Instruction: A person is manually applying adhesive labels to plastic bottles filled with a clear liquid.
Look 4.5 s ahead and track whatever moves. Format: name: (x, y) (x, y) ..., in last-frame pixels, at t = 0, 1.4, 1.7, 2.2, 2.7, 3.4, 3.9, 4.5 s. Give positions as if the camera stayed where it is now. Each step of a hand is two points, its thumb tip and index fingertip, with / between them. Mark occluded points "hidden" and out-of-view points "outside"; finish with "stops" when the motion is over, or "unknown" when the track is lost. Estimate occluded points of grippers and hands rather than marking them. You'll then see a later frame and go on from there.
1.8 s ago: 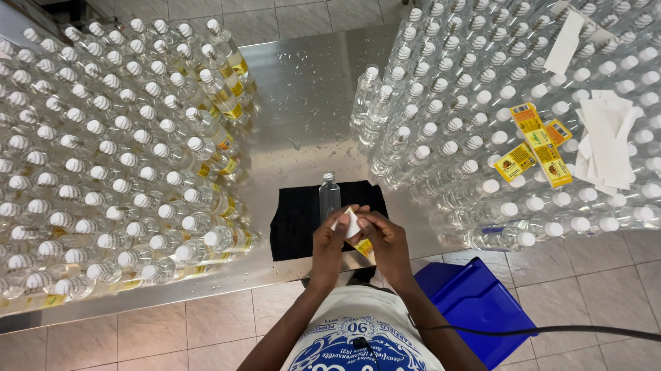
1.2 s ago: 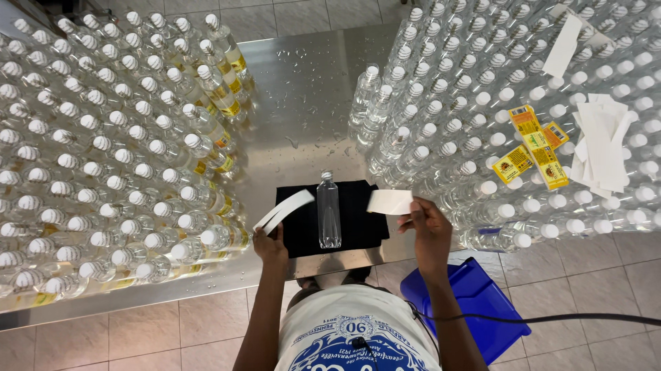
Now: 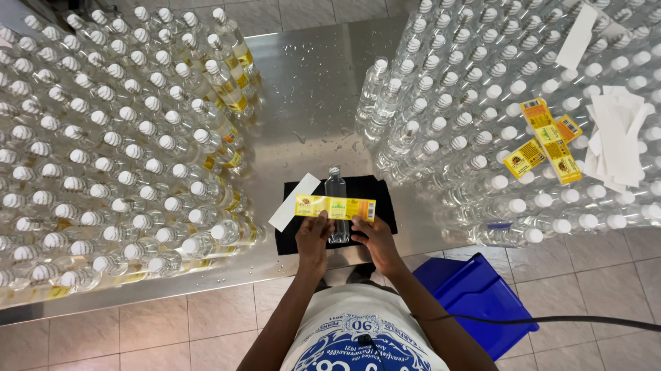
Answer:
clear plastic bottle with white cap: (337, 203) (337, 203) (339, 204) (312, 203) (302, 201) (252, 173) (234, 166) (234, 166)
clear plastic bottle with white cap: (509, 235) (509, 235) (509, 235) (509, 235) (509, 235) (515, 238) (434, 229) (346, 210)
yellow adhesive label: (336, 208) (338, 222) (345, 220) (343, 214) (313, 214) (245, 178) hidden hidden
left hand: (325, 213)/(324, 216) (332, 223)/(329, 233) (331, 228)/(317, 223) (347, 219)/(333, 198) (325, 215)/(306, 194) (255, 167)/(220, 187) (242, 173)/(247, 174) (337, 228)/(332, 210)
right hand: (356, 218)/(357, 214) (338, 227)/(361, 218) (341, 226)/(360, 217) (336, 239)/(372, 200) (324, 233)/(322, 193) (498, 240)/(540, 250) (416, 244)/(434, 228) (427, 190)/(430, 177)

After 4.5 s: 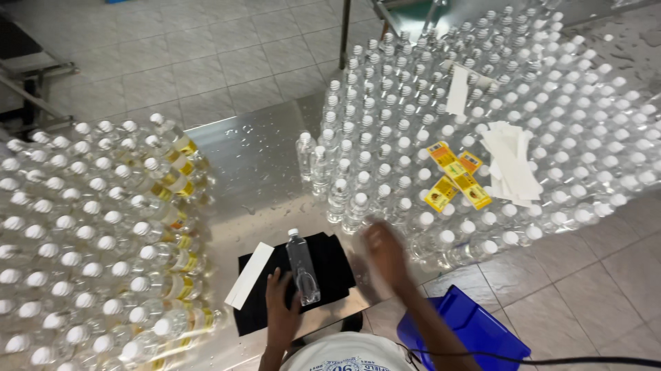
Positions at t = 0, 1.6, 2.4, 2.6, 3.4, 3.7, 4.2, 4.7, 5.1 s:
yellow adhesive label: hidden (368, 222) (307, 291) (306, 289) (324, 291) (330, 243) (331, 256) (316, 255) (331, 270)
white label backing strip: hidden (367, 223) (307, 293) (305, 291) (323, 291) (329, 243) (329, 256) (315, 255) (331, 270)
right hand: (369, 236)/(369, 224) (389, 237)/(368, 244) (329, 301)/(320, 291) (326, 295)/(323, 278) (330, 259)/(332, 254) (367, 233)/(380, 224) (317, 263)/(314, 242) (319, 265)/(313, 246) (330, 257)/(322, 249)

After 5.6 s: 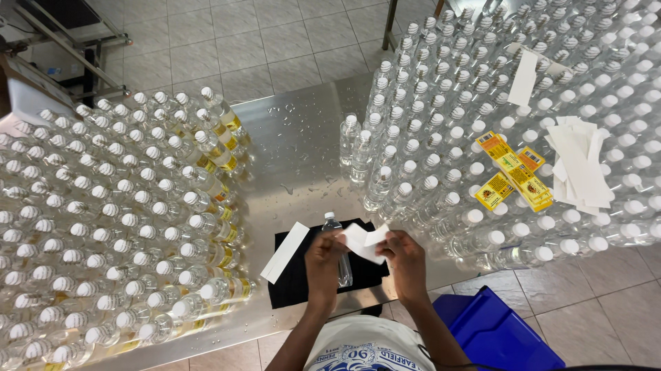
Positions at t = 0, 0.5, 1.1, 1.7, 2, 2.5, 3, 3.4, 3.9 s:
yellow adhesive label: (367, 243) (349, 251) (347, 242) (338, 256) (350, 236) (320, 242) (325, 263) (337, 271) (338, 256)
white label backing strip: (364, 242) (349, 251) (337, 247) (315, 254) (280, 256) (279, 272) stops
left hand: (342, 238)/(343, 233) (341, 234)/(335, 217) (301, 247)/(332, 232) (298, 244)/(310, 238) (259, 266)/(256, 256) (287, 252)/(312, 252) (313, 258)/(316, 254) (336, 264)/(323, 229) (333, 280)/(330, 270)
right hand: (387, 237)/(381, 240) (375, 235)/(370, 224) (356, 236)/(350, 234) (352, 250)/(347, 245) (383, 233)/(379, 229) (347, 264)/(334, 259) (365, 272)/(352, 266) (358, 266)/(354, 249) (349, 257)/(351, 258)

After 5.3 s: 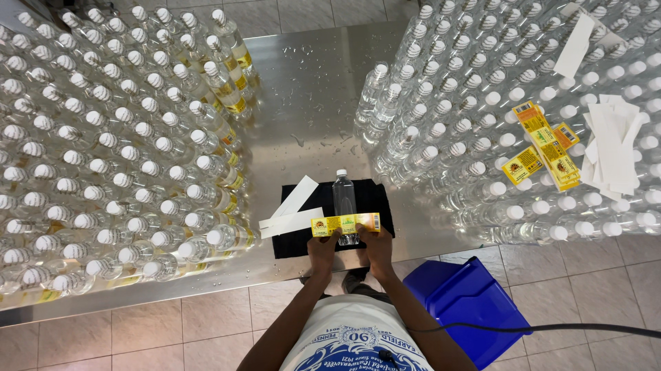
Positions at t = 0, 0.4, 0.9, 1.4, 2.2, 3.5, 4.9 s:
clear plastic bottle with white cap: (345, 207) (345, 207) (354, 187) (320, 209) (255, 193) (238, 189) (238, 189)
yellow adhesive label: (346, 224) (348, 223) (368, 207) (338, 216) (266, 203) (249, 195) (249, 195)
yellow label with white backing: hidden hidden hidden hidden hidden (550, 133) (398, 177)
left hand: (341, 223)/(335, 237) (346, 226)/(328, 226) (364, 220)/(348, 202) (360, 227)/(337, 199) (288, 259)/(278, 242) (372, 235)/(371, 220) (392, 183)/(388, 195)
right hand: (355, 223)/(361, 223) (345, 225)/(365, 218) (356, 224)/(393, 194) (339, 240)/(352, 208) (256, 210)/(256, 185) (547, 173)/(557, 152) (421, 208)/(426, 203)

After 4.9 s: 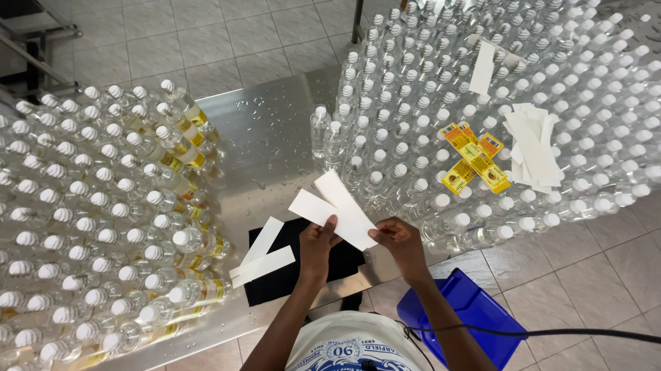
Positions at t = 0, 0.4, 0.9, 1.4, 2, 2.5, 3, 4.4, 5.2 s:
clear plastic bottle with white cap: hidden hidden hidden (364, 206) (309, 243) (300, 245) stops
yellow adhesive label: (325, 216) (311, 242) (271, 262) (247, 287) (283, 273) (308, 260) (312, 246) (315, 259) (322, 261)
white label backing strip: (325, 216) (311, 241) (269, 260) (240, 287) (274, 275) (302, 261) (304, 246) (308, 261) (307, 261)
yellow label with white backing: (346, 206) (489, 122) (468, 148) stops
left hand: (335, 213)/(336, 225) (314, 242)/(314, 234) (260, 243)/(283, 233) (238, 272)/(251, 261) (275, 267)/(280, 261) (295, 253)/(291, 240) (293, 249)/(296, 236) (313, 252)/(313, 242) (319, 255)/(319, 252)
right hand: (371, 231)/(377, 226) (503, 162)/(499, 155) (372, 208)/(389, 191) (354, 198)/(381, 189) (294, 244)/(317, 231) (302, 239)/(305, 240) (305, 252)/(309, 230) (319, 259)/(319, 242) (320, 255)/(320, 252)

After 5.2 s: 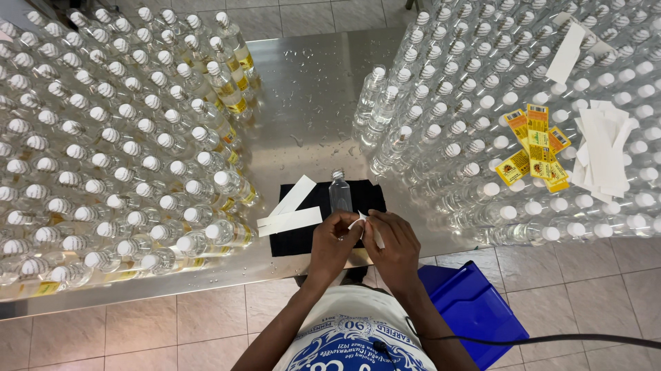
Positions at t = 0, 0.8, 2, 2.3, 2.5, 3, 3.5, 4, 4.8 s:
yellow adhesive label: (365, 227) (353, 223) (344, 202) (371, 187) (351, 191) (322, 225) (341, 218) (340, 225) (342, 226)
white label backing strip: (358, 224) (350, 224) (298, 215) (282, 219) (277, 222) stops
left hand: (361, 221)/(361, 217) (355, 215)/(352, 199) (270, 216)/(280, 220) (253, 233)/(261, 231) (274, 235)/(273, 245) (311, 223)/(310, 228) (327, 221)/(323, 225) (330, 226)/(321, 232) (332, 226)/(323, 231)
right hand: (365, 221)/(367, 218) (370, 208)/(364, 203) (387, 206)/(382, 196) (391, 194)/(383, 188) (372, 209)/(359, 203) (374, 226)/(363, 221) (366, 227)/(355, 228) (354, 223)/(359, 224) (356, 224)/(361, 223)

